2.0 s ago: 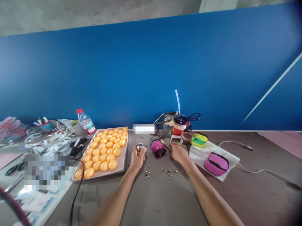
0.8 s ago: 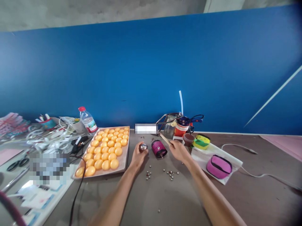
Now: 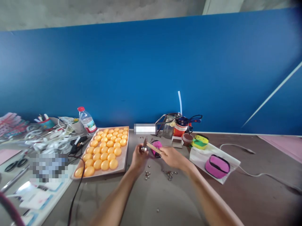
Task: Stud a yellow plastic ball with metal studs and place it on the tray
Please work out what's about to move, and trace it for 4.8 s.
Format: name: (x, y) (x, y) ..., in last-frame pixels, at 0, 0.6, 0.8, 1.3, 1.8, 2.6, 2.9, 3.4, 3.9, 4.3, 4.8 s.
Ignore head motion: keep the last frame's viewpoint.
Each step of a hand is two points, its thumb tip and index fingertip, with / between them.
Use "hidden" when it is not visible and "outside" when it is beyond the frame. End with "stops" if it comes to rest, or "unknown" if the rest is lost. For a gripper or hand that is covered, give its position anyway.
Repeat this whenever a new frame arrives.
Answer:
wooden-handled hammer: (159, 152) (160, 149) (159, 152) (158, 152) (155, 154) (155, 154) (155, 154) (171, 143) (173, 148) (171, 148) (170, 149)
metal-studded ball: (143, 149) (142, 148) (142, 149) (140, 148) (139, 149) (136, 148) (138, 148) (140, 146) (129, 142) (133, 142) (127, 138)
left hand: (148, 151)/(144, 145) (147, 151)/(143, 146) (147, 150)/(143, 145) (146, 150)/(142, 144) (146, 150)/(142, 144) (143, 149)/(139, 144) (145, 150)/(140, 145) (141, 147)/(139, 140) (125, 142)/(128, 140) (122, 140)/(131, 142) (120, 133)/(122, 135)
right hand: (163, 151)/(166, 156) (162, 150)/(162, 156) (161, 152)/(162, 157) (160, 152)/(161, 157) (158, 154)/(160, 158) (157, 153)/(159, 159) (157, 153)/(158, 158) (171, 144)/(170, 145) (172, 147)/(172, 147) stops

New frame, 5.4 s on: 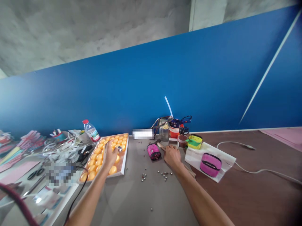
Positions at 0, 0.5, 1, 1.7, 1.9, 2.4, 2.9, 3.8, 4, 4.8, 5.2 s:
left hand: (117, 147)/(116, 141) (137, 154)/(139, 149) (146, 170)/(149, 165) (152, 157)/(155, 146) (148, 157)/(153, 146) (143, 169)/(142, 156) (160, 190)/(155, 169) (167, 176)/(171, 173) (157, 174)/(161, 174) (162, 207)/(170, 191) (162, 178)/(165, 169)

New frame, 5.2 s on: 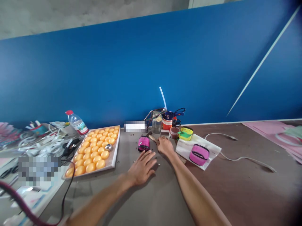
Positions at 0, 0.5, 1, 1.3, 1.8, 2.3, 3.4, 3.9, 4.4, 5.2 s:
left hand: (153, 170)/(156, 161) (161, 165)/(162, 154) (153, 165)/(156, 164) (159, 165)/(155, 155) (154, 167)/(150, 163) (158, 172)/(157, 161) (140, 162)/(139, 152) (136, 149)/(136, 143) (138, 149)/(139, 142) (138, 151)/(137, 141)
right hand: (158, 142)/(158, 142) (158, 142)/(158, 142) (158, 142)/(158, 142) (158, 142)/(158, 142) (158, 142)/(158, 142) (158, 142)/(158, 142) (158, 142)/(158, 142) (147, 142)/(147, 137) (147, 144)/(147, 137) (147, 146)/(146, 136)

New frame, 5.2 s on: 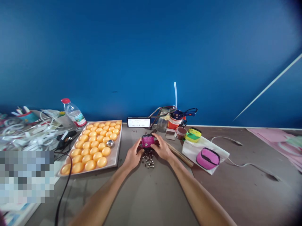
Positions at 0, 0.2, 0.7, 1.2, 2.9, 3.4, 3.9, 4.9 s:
yellow plastic ball: (102, 162) (102, 162) (102, 162) (102, 162) (102, 162) hidden hidden (105, 149)
left hand: (142, 149)/(141, 138) (142, 148)/(141, 138) (141, 147)/(142, 141) (140, 147)/(142, 140) (138, 145)/(138, 138) (127, 144)/(129, 140) (111, 152)/(111, 146) (106, 142)/(106, 139)
right hand: (152, 144)/(152, 134) (152, 144)/(151, 134) (156, 138)/(154, 135) (157, 139)/(157, 133) unknown

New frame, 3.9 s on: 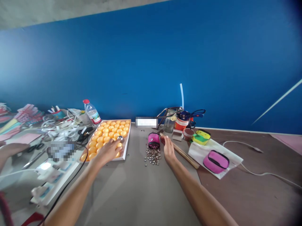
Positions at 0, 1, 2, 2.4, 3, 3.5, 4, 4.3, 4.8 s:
yellow plastic ball: hidden (115, 143) (148, 154) (142, 153) (141, 148) (141, 147) (141, 148) (141, 146) (143, 146)
left hand: (120, 147)/(120, 142) (116, 137)/(116, 135) (148, 156)/(150, 151) (142, 153)/(143, 151) (144, 149)/(142, 144) (142, 145)/(143, 145) (142, 145)/(143, 145) (142, 146)/(143, 145) (145, 145)/(144, 144)
right hand: (166, 138)/(160, 138) (166, 137)/(160, 138) (170, 133)/(163, 137) (169, 134)/(163, 137) (161, 142)/(159, 142) (165, 138)/(163, 139) (161, 150)/(158, 151) (161, 154)/(159, 155) (157, 158)/(154, 158)

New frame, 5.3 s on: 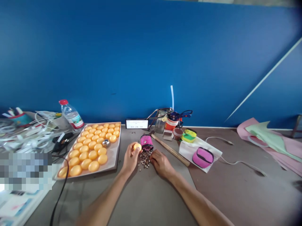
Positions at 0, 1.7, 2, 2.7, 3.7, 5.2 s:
right hand: (152, 159)/(150, 162) (147, 151)/(146, 151) (148, 151)/(148, 150) (151, 152)/(150, 151) (151, 151)/(150, 150) (150, 152)/(149, 153)

